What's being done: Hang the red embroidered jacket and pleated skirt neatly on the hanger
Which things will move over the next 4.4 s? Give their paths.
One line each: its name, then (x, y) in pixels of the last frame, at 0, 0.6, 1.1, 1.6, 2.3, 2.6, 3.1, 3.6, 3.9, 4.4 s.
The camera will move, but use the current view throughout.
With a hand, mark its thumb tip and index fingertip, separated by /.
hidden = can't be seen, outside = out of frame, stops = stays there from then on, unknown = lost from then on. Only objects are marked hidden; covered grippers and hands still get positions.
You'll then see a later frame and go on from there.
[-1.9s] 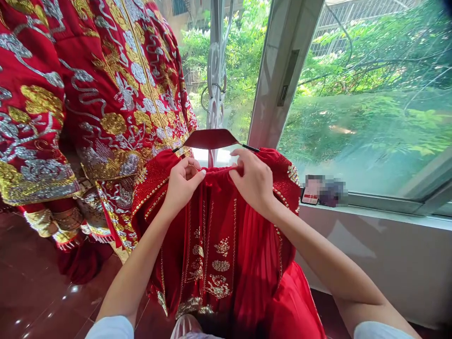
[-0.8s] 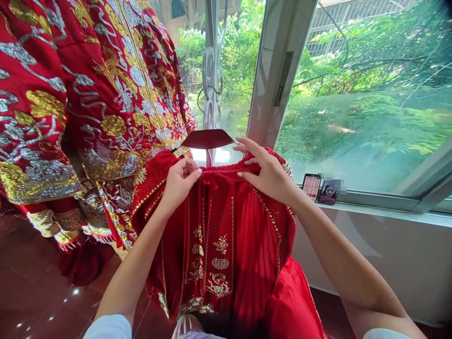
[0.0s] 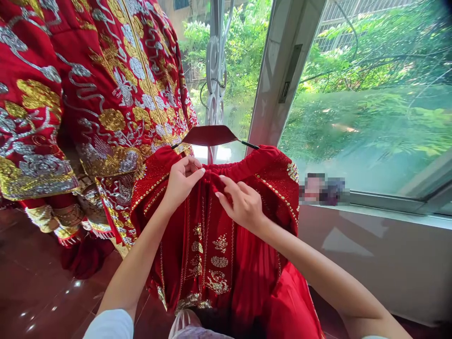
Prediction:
red pleated skirt: (219, 240) (223, 236) (222, 235) (221, 234) (219, 215) (223, 209) (217, 228) (223, 242) (228, 235) (223, 238)
left hand: (206, 171)/(200, 170) (210, 168)/(204, 169) (202, 169)/(194, 171) (199, 166)/(193, 167) (170, 144)/(169, 145) (170, 148)/(168, 151) (170, 149)/(168, 150) (169, 148)/(160, 163) (165, 151)/(164, 160) (164, 184)/(147, 164)
right hand: (220, 192)/(217, 175) (251, 155)/(240, 157) (246, 159)/(246, 170) (238, 169)/(250, 180) (203, 260)/(209, 268) unknown

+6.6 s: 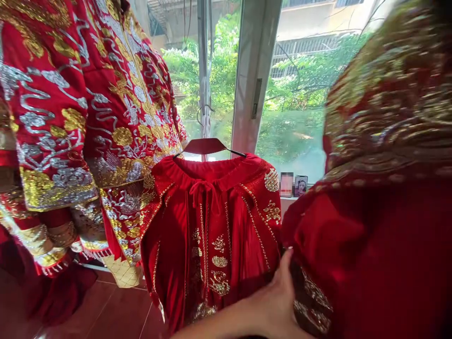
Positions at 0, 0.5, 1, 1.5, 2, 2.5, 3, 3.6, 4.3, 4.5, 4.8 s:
red pleated skirt: (213, 240) (213, 240) (218, 239) (214, 231) (210, 227) (228, 213) (228, 213) (228, 213) (225, 223) stops
red jacket with gold phoenix embroidery: (378, 207) (260, 250) (85, 314) (105, 297) (133, 255) (166, 225) (178, 224) (176, 217) (168, 217) stops

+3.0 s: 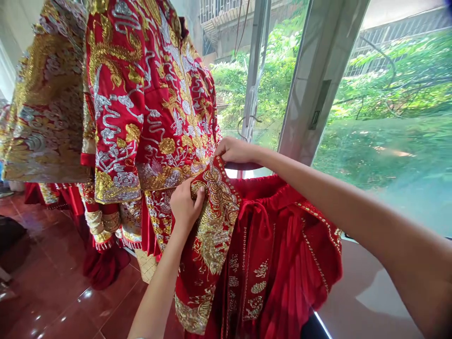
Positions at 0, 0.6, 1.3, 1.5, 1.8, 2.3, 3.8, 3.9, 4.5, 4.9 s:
red pleated skirt: (272, 259) (272, 259) (262, 257) (262, 258) (262, 258) (257, 267) (268, 252) stops
red jacket with gold phoenix embroidery: (205, 240) (204, 232) (195, 228) (196, 233) (198, 231) (192, 229) (196, 194) (196, 193) (197, 195) (200, 199)
dark red hanger: (244, 166) (244, 166) (252, 158) (254, 159) (253, 159) (260, 160) (237, 159) stops
left hand: (199, 182)/(193, 176) (220, 174)/(214, 175) (220, 180)/(228, 167) (221, 181)/(229, 167) (226, 171)/(225, 162) (254, 160)/(269, 153) (274, 163)/(269, 163) (272, 163)/(270, 161) (283, 151)/(279, 147) unknown
right hand: (223, 159)/(224, 165) (229, 148)/(224, 152) (245, 174)/(244, 177) (242, 181)/(237, 185) (251, 174)/(245, 180) (258, 173)/(250, 179) (275, 155)/(283, 164) (274, 156)/(283, 164) (288, 153)/(281, 151) (317, 166)/(311, 165)

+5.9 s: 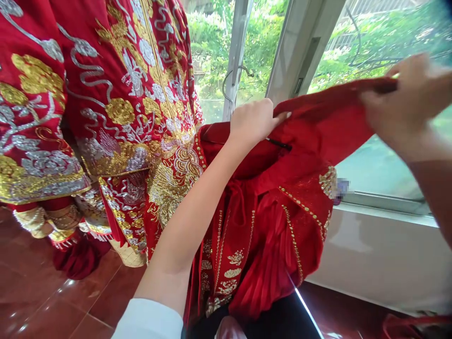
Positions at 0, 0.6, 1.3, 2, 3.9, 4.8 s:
red pleated skirt: (258, 237) (258, 237) (255, 252) (252, 249) (227, 251) (227, 251)
red jacket with gold phoenix embroidery: (177, 184) (181, 182) (179, 196) (176, 195) (264, 208) (247, 209)
left hand: (283, 115)/(266, 116) (309, 125)/(297, 125) (292, 168)/(290, 151) (295, 169)/(289, 148) unknown
right hand: (347, 94)/(371, 87) (356, 131)/(359, 130) (319, 208)/(320, 174) (354, 205)/(347, 194) (349, 176)/(343, 182) (263, 124)/(263, 139)

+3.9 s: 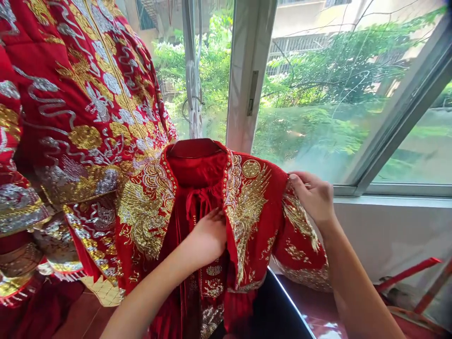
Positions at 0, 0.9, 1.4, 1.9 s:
red jacket with gold phoenix embroidery: (237, 212) (216, 215) (222, 226) (227, 215)
right hand: (290, 176)/(289, 181) (219, 142)/(223, 153) (218, 187)/(222, 161) (235, 242)/(247, 216)

